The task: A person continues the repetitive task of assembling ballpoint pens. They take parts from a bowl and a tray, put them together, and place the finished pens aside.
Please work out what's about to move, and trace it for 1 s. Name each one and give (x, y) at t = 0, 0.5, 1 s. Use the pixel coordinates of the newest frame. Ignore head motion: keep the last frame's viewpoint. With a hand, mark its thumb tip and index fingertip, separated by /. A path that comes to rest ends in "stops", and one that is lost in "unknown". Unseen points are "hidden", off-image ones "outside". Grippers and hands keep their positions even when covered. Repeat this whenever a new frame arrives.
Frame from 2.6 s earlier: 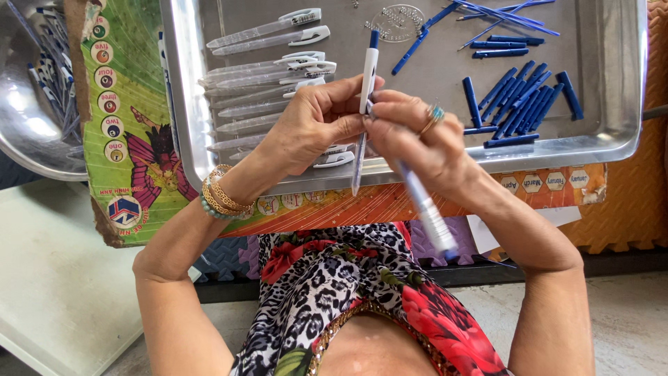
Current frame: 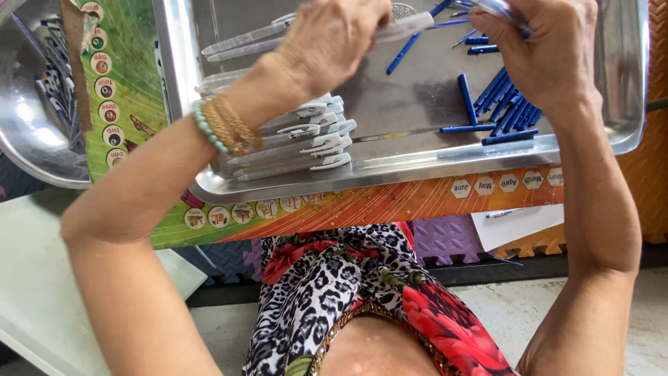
clear pen barrel with white clip: (378, 35) (318, 35) (260, 34)
white pen with blue plunger: (499, 12) (554, 17) (622, 25)
left hand: (364, 23)/(373, 25) (308, 38)/(316, 25) (145, 56)/(128, 23)

